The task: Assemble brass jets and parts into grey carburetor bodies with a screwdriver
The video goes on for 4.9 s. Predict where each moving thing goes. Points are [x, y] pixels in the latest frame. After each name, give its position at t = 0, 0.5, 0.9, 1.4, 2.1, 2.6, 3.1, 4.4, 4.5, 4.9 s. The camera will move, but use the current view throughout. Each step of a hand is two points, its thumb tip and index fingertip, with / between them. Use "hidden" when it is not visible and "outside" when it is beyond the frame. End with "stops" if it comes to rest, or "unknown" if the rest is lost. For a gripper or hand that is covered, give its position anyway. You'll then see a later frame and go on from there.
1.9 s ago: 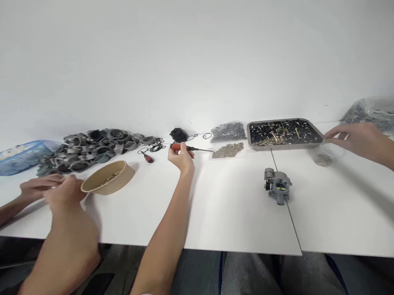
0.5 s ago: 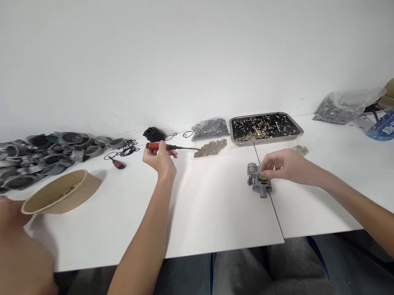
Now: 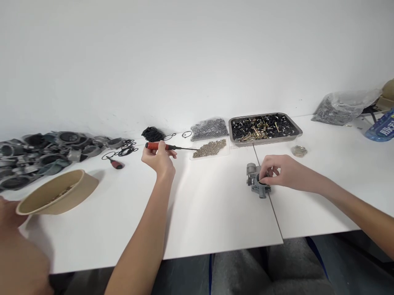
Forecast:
red-handled screwdriver: [167, 147] [167, 147] [194, 147] [216, 153] [187, 146] [195, 150] [226, 166] [204, 153] [205, 153] [210, 155]
left hand: [165, 137]/[161, 147] [167, 139]/[161, 147] [190, 140]/[186, 145] [213, 147]/[210, 153] [187, 141]/[183, 144] [192, 142]/[190, 147] [227, 158]/[225, 160] [204, 146]/[200, 149] [203, 146]/[201, 148] [208, 149]/[206, 151]
right hand: [261, 180]/[261, 182] [258, 178]/[259, 171] [250, 159]/[249, 157] [250, 164]/[247, 162] [251, 158]/[248, 162] [249, 168]/[244, 170] [249, 168]/[244, 170] [250, 160]/[245, 164] stops

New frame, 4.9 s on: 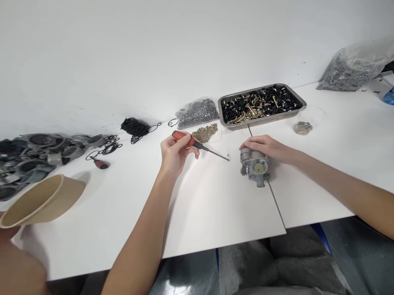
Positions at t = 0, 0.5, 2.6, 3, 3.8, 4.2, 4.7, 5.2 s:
red-handled screwdriver: [196, 143] [186, 140] [206, 84] [228, 96] [242, 106] [248, 104] [253, 105] [245, 108]
left hand: [192, 136]/[191, 139] [181, 131]/[181, 137] [140, 43]/[187, 72] [238, 59]/[238, 100] [259, 114]/[261, 109] [267, 116]/[266, 107] unknown
right hand: [244, 144]/[240, 151] [245, 145]/[241, 151] [251, 166]/[244, 158] [252, 188]/[239, 173] [251, 186]/[239, 172] stops

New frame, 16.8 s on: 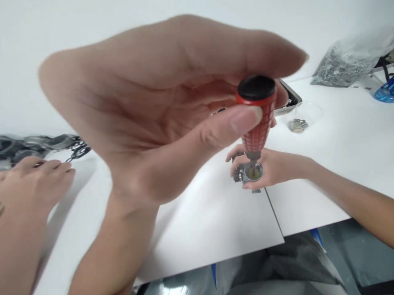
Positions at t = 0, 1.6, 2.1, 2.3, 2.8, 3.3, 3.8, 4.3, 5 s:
right hand: [245, 188]/[234, 180] [250, 188]/[230, 170] [249, 186]/[229, 166] [249, 186]/[229, 166] [251, 186]/[227, 168] [251, 187]/[232, 174] [250, 186]/[233, 174] [251, 185]/[230, 171] [251, 186]/[230, 169]

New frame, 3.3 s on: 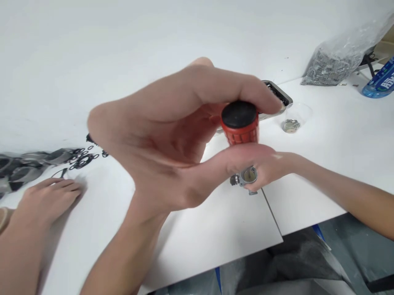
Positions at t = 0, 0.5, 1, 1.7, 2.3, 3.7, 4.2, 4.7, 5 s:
red-handled screwdriver: hidden [238, 126] [232, 121] [244, 127] [194, 106] [214, 155] [214, 153] [218, 149] [222, 147]
grey carburetor body: [246, 177] [246, 176] [245, 175] [246, 176] [245, 176] [351, 145] [363, 122] [372, 105] outside
right hand: [247, 188]/[229, 177] [247, 187]/[230, 177] [247, 186]/[227, 174] [248, 187]/[227, 172] [250, 186]/[225, 173] [358, 143]/[339, 137] unknown

